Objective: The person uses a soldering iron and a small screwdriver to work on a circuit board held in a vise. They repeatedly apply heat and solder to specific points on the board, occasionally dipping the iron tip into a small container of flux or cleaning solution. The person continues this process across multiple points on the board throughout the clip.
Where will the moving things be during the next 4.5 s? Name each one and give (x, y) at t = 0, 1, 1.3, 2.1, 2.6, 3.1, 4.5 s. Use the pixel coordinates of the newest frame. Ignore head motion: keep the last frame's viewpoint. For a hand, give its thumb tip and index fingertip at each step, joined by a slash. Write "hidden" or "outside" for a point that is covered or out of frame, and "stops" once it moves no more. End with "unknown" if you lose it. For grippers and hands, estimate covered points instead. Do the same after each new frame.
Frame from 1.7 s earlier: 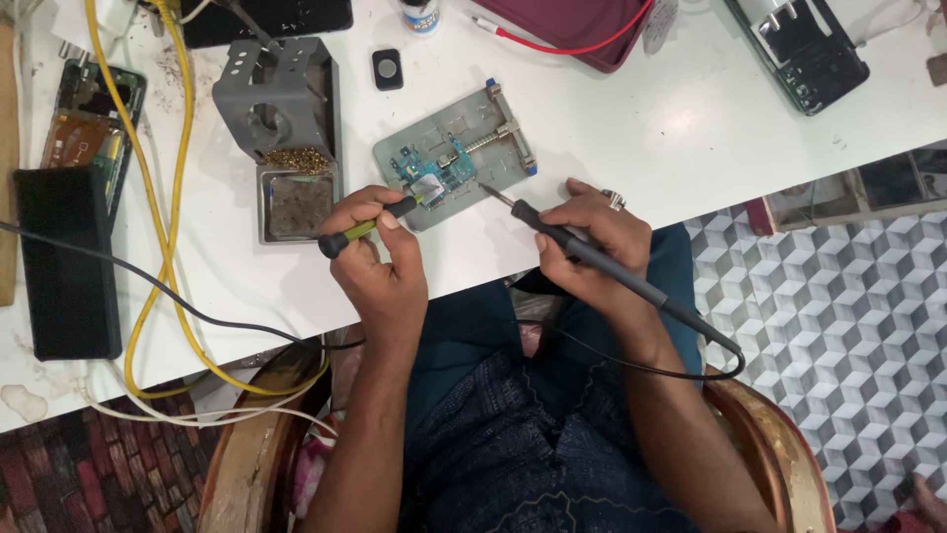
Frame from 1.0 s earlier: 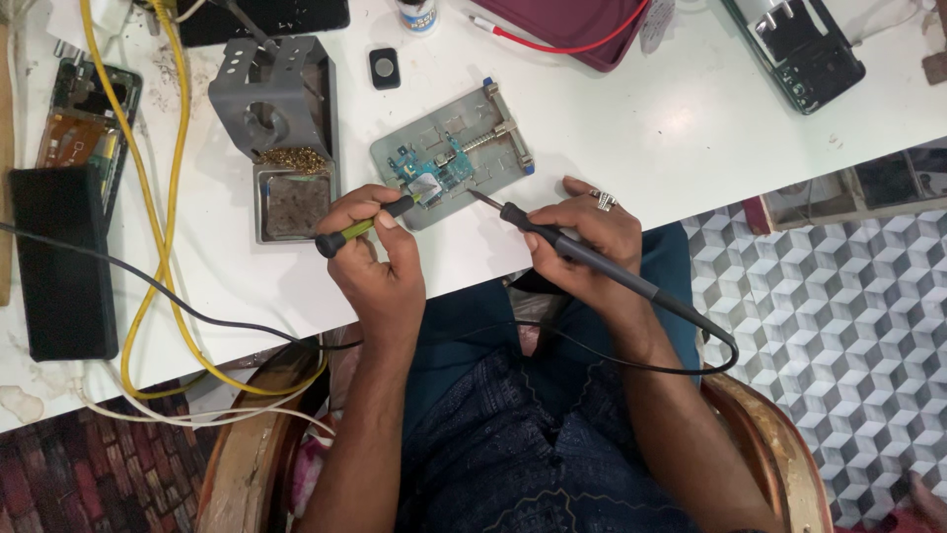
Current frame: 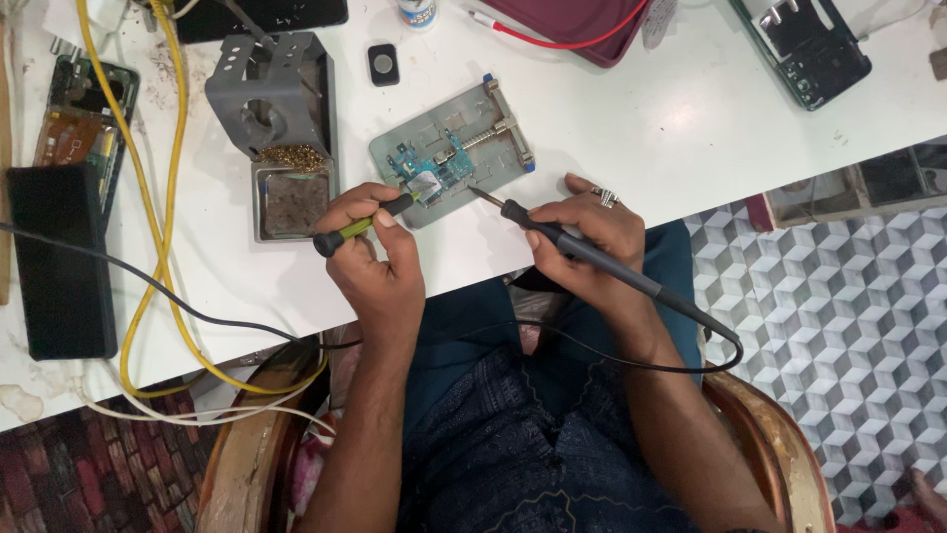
grey soldering iron: (595, 258) (595, 257) (614, 252) (604, 226) (587, 235) (587, 246) (610, 256)
small green and black screwdriver: (363, 225) (364, 224) (368, 224) (374, 217) (373, 220) (375, 226) (367, 202)
right hand: (529, 231)/(535, 216) (529, 233)/(535, 218) (546, 224)/(549, 210) (545, 206)/(550, 187) (535, 208)/(540, 194) (534, 218)/(536, 200) (550, 235)/(553, 211)

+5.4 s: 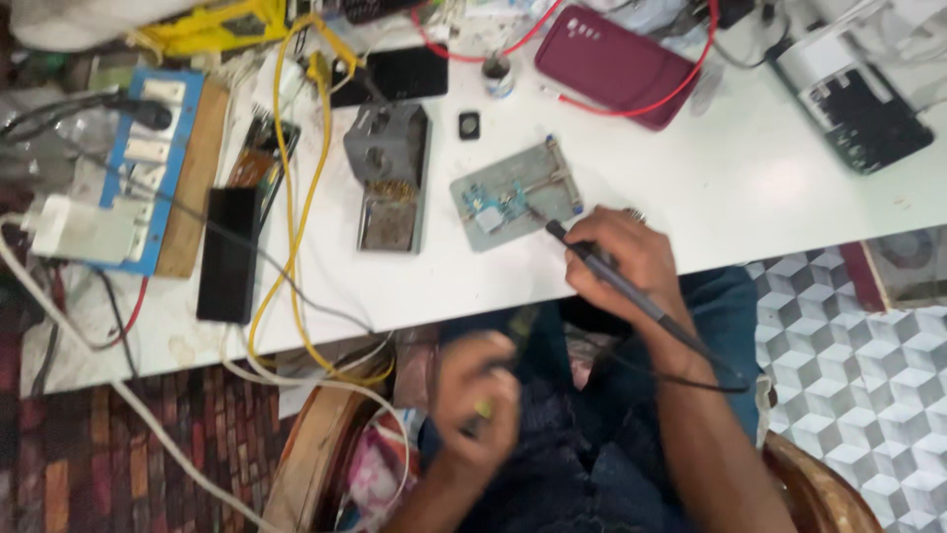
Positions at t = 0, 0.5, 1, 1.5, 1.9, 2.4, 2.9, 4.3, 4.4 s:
small green and black screwdriver: (496, 381) (438, 254) (452, 253) stops
left hand: (508, 375)/(501, 378) (453, 247)/(442, 240) (465, 247)/(455, 238) stops
right hand: (571, 258)/(574, 237) (579, 252)/(582, 238) (574, 250)/(576, 228) (573, 248)/(575, 226) (570, 247)/(572, 226) (570, 242)/(571, 224) stops

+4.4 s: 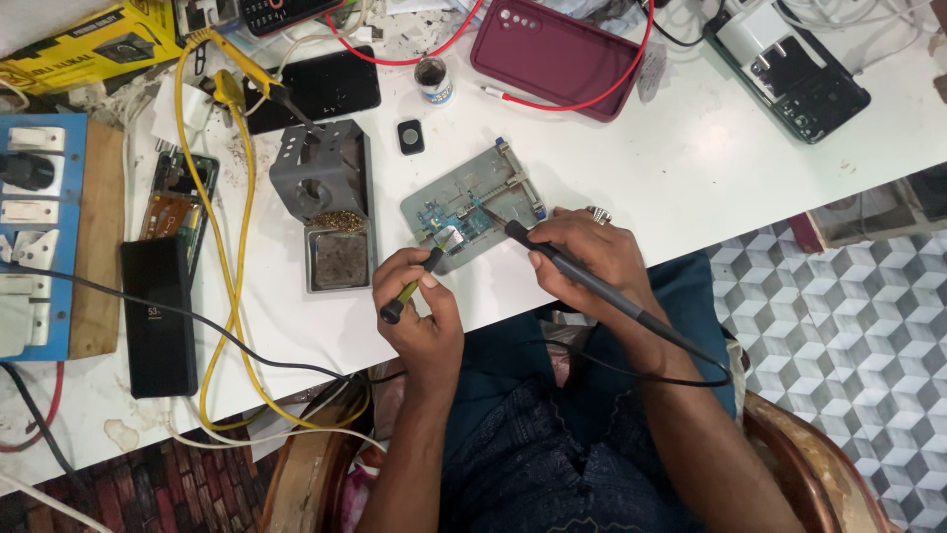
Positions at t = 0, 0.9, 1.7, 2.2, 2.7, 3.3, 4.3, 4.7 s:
right hand: (530, 255)/(533, 239) (534, 272)/(535, 260) stops

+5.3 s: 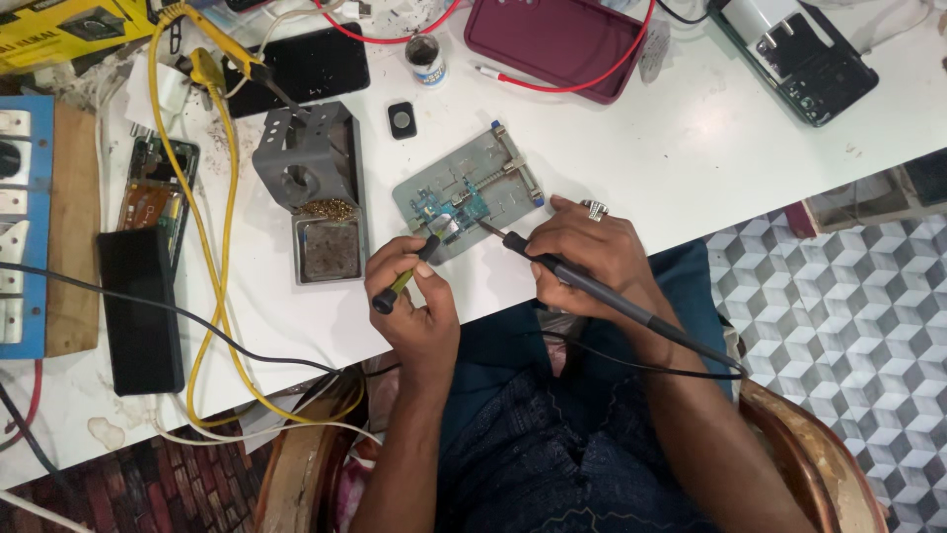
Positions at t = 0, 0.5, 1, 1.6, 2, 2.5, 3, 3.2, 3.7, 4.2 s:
grey soldering iron: (593, 287) (592, 288) (592, 284) (592, 286) (594, 286) (634, 241) (638, 222) (630, 217) (627, 226) (664, 189)
small green and black screwdriver: (405, 275) (404, 275) (404, 276) (403, 277) (405, 277) (398, 288) (395, 290) (413, 296) (418, 315) (419, 325)
small white flux container: (425, 58) (425, 58) (425, 58) (425, 58) (425, 58) (425, 58) (425, 58) (425, 58) (425, 58) (424, 28)
left hand: (424, 264)/(410, 255) (425, 265)/(411, 256) (424, 264)/(411, 255) (425, 266)/(411, 257) (426, 266)/(412, 257) (412, 267)/(398, 261) (406, 273)/(391, 268) (418, 292)/(405, 284) (418, 275)/(397, 264) (447, 50)/outside
right hand: (536, 261)/(533, 252) (535, 266)/(533, 255) (533, 262)/(535, 251) (536, 261)/(536, 251) (539, 261)/(539, 251) (578, 209)/(583, 192) (593, 187)/(592, 173) (582, 190)/(584, 174) (579, 196)/(579, 181) (648, 149)/(636, 133)

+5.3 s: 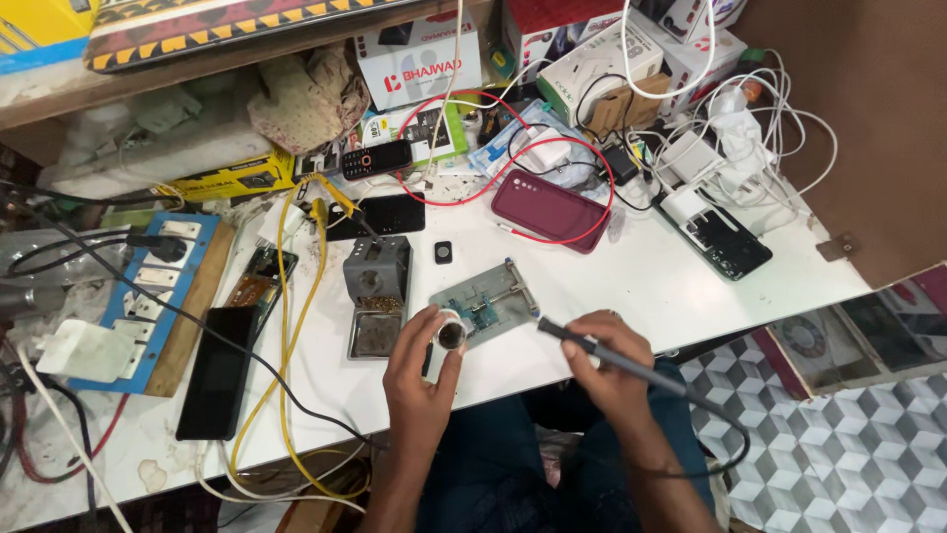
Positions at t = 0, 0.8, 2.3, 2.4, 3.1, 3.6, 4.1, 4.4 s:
grey soldering iron: (611, 357) (560, 403) (547, 425) (553, 413) (573, 416) (564, 431) (578, 411) (570, 425)
small white flux container: (450, 332) (473, 348) (473, 346) (471, 345) (466, 348) (464, 356) stops
left hand: (458, 348)/(441, 316) (473, 368)/(472, 331) (469, 364)/(475, 330) (469, 359)/(471, 329) (470, 364)/(459, 344) (475, 366)/(457, 352) stops
right hand: (564, 339)/(571, 325) (504, 386)/(508, 367) (501, 385)/(506, 370) (506, 386)/(513, 366) (514, 385)/(525, 374) (508, 393)/(520, 383) (530, 385)/(530, 381) (515, 398)/(524, 387)

